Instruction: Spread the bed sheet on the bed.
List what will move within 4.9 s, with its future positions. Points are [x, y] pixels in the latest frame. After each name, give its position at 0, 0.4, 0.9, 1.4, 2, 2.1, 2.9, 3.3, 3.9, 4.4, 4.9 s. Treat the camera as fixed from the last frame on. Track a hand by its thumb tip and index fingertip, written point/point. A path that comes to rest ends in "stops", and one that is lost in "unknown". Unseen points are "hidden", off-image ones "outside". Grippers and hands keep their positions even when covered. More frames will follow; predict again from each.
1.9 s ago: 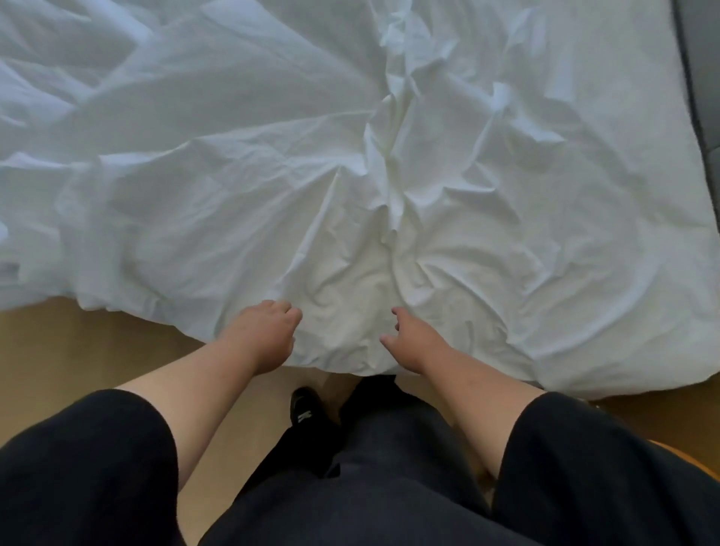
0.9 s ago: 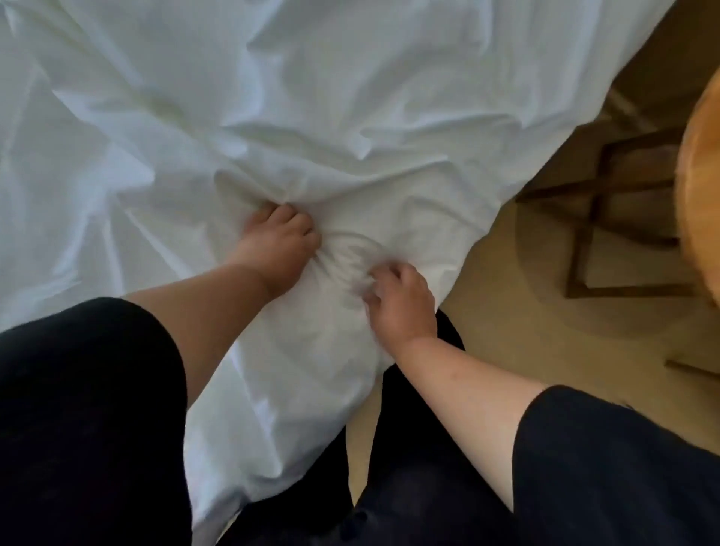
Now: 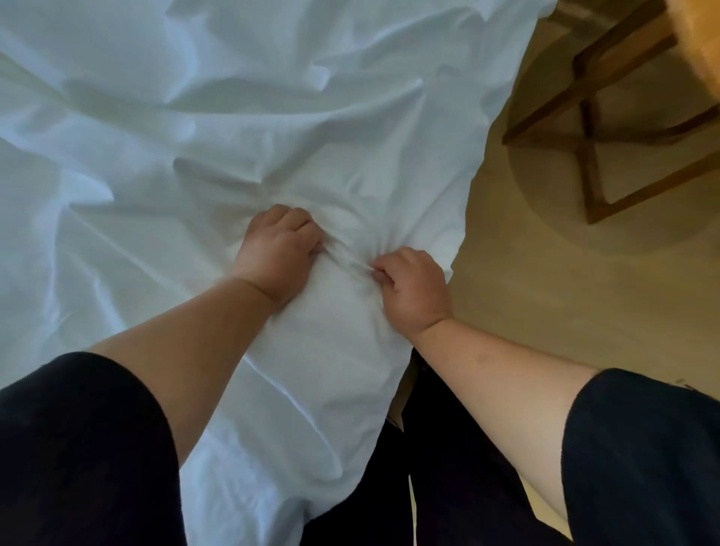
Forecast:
white duvet cover sheet: [236, 158] [264, 131] [176, 163] hidden hidden hidden outside hidden outside outside outside
left hand: [315, 245]/[310, 245] [348, 290]/[343, 292] [275, 474]/[270, 441] outside outside outside outside unknown
right hand: [380, 273]/[376, 271] [426, 295]/[430, 315] [391, 415]/[399, 420] outside/[393, 518] outside outside outside outside outside outside outside

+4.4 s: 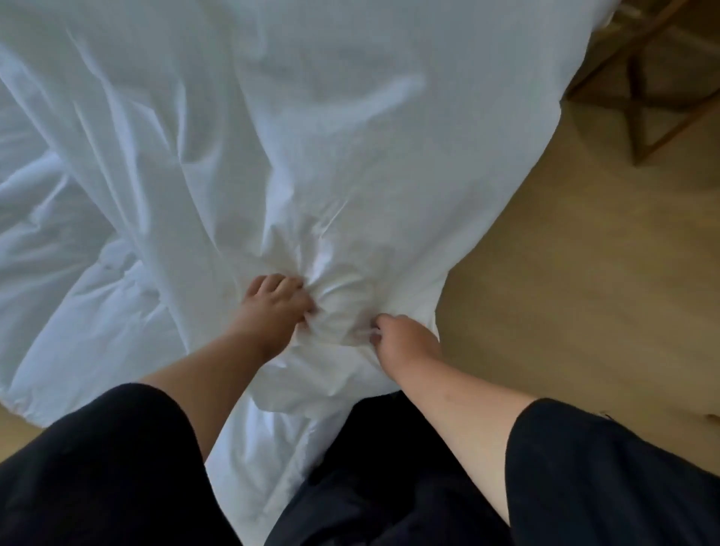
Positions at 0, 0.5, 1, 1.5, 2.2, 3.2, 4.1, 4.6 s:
white duvet cover sheet: [326, 146] [323, 198] [285, 190] [302, 68] stops
left hand: [287, 327]/[300, 314] [306, 322]/[290, 324] [243, 450]/[245, 403] [196, 498]/[214, 441] outside outside outside outside
right hand: [376, 331]/[376, 325] [398, 337]/[400, 351] [308, 450]/[329, 429] [317, 505]/[336, 443] outside outside outside outside

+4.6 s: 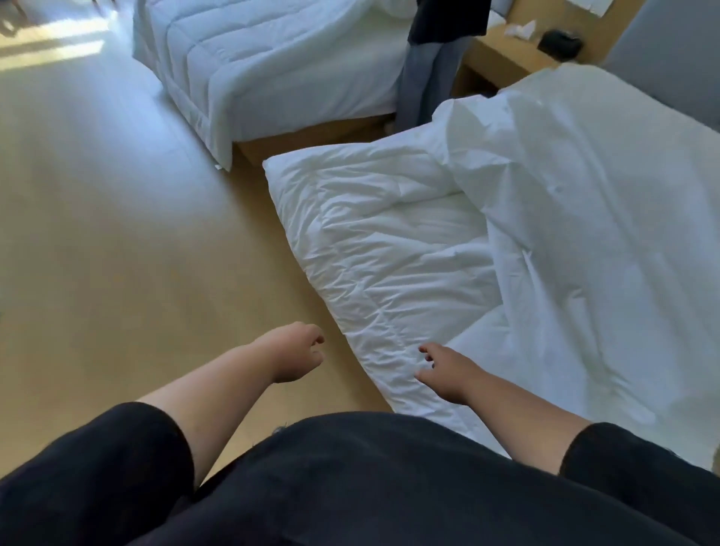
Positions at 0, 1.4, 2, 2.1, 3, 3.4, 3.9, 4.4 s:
white quilted duvet: [394, 259] [394, 259] [408, 257] [405, 260] [381, 239] [405, 196] [425, 169] [448, 172]
left hand: [322, 350]/[322, 335] [244, 111]/[251, 119] [287, 119]/[293, 128] [294, 118]/[298, 127] [342, 117]/[338, 111] [365, 65]/[361, 70] [403, 92]/[435, 92] [429, 78]/[425, 88]
right hand: [416, 370]/[420, 345] [296, 137]/[310, 139] [316, 137]/[315, 150] [321, 138]/[322, 155] [330, 112]/[345, 139] [345, 65]/[355, 66] [377, 61]/[392, 52] [423, 88]/[431, 96]

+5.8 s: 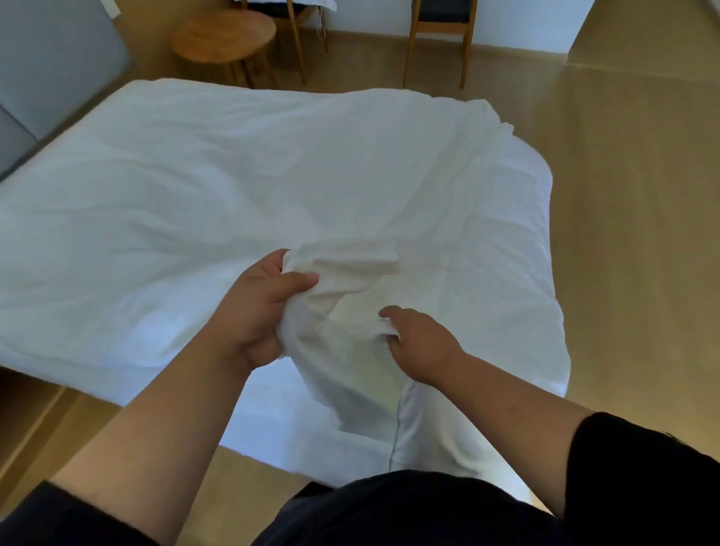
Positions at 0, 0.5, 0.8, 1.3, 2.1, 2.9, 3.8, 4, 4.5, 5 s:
white duvet cover sheet: [270, 214] [269, 203] [257, 223] [238, 241] [229, 229] [268, 228] [272, 240] [258, 238] [259, 257] [258, 255]
white quilted duvet: [501, 270] [477, 275] [463, 283] [462, 287] [462, 287] [462, 287] [485, 274] [481, 244] [461, 276] [455, 267]
left hand: [321, 282]/[315, 269] [237, 243]/[261, 224] [192, 257]/[176, 258] [247, 309]/[243, 290] [259, 265]/[270, 270] [334, 320]/[324, 319] [358, 328]/[361, 344] [365, 308]/[370, 316] [345, 311]/[354, 316] [332, 326]/[323, 314]
right hand: [388, 334]/[380, 312] [320, 298]/[353, 291] [339, 310]/[357, 313] [301, 307]/[326, 299] [315, 298]/[316, 296] [368, 310]/[354, 316] [446, 317]/[443, 336] [437, 238]/[427, 250] [368, 326]/[380, 313] [345, 297]/[344, 286]

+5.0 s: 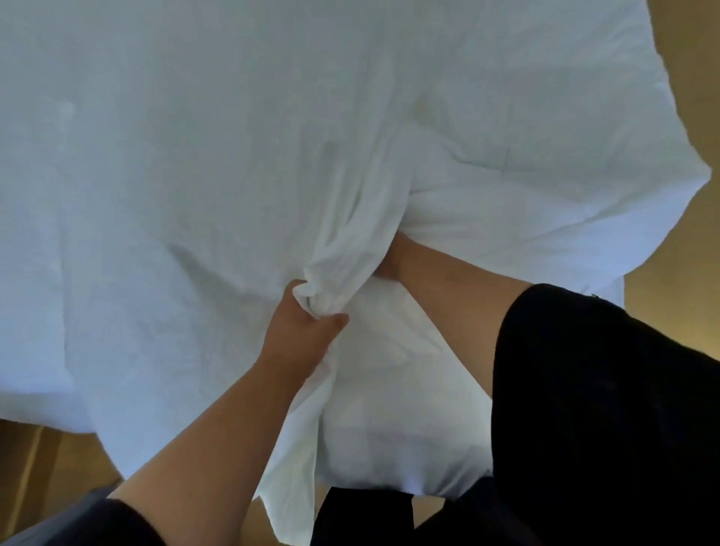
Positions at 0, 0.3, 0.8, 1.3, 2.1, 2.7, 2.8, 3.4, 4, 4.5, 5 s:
white duvet cover sheet: [202, 203] [208, 226] [157, 238] outside [142, 217] hidden hidden [462, 217] [367, 147] [423, 213] [625, 351]
white quilted duvet: [540, 169] [520, 195] [513, 192] [676, 11] outside hidden hidden outside outside outside outside
left hand: [347, 312]/[327, 290] [316, 292]/[311, 305] [311, 309]/[304, 289] [384, 285]/[396, 254] outside/[664, 372] unknown
right hand: [355, 250]/[351, 231] [399, 324]/[414, 338] [387, 276]/[388, 260] [360, 192]/[340, 202] outside/[692, 443] unknown

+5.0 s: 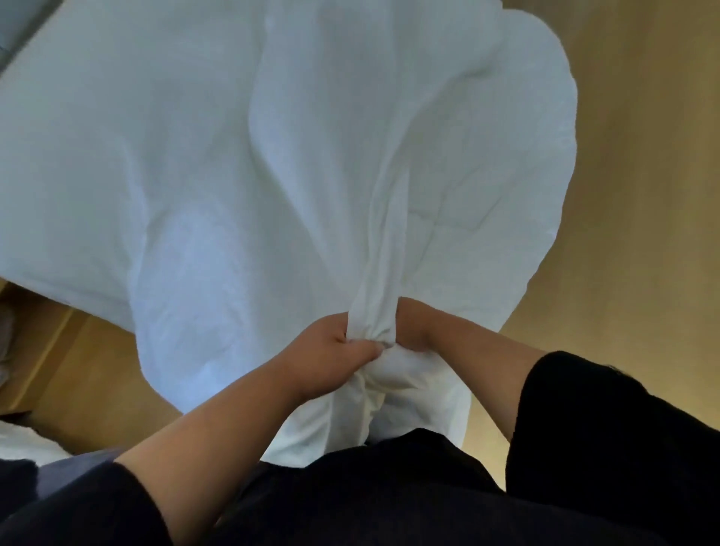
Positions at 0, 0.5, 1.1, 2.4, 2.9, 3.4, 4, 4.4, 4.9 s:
white duvet cover sheet: [248, 203] [255, 190] [354, 208] [338, 199] [239, 149] [144, 202] [99, 192] [83, 187] [121, 192]
white quilted duvet: [489, 191] [497, 200] [530, 157] [511, 214] [558, 142] [564, 111] [592, 100] [559, 111] [550, 125]
left hand: [385, 346]/[394, 337] [415, 345]/[411, 350] [506, 348]/[504, 335] [430, 294]/[449, 292] [461, 197]/[467, 183] [423, 322]/[375, 242] [357, 194]/[366, 209] [367, 140]/[355, 140] [321, 297]/[312, 288]
right hand: [375, 332]/[377, 330] [463, 318]/[497, 320] [481, 274]/[461, 275] [414, 335]/[406, 305] [371, 344]/[358, 333] [407, 265]/[393, 233] [324, 322]/[318, 287] [367, 207]/[365, 200] [356, 224]/[370, 232]

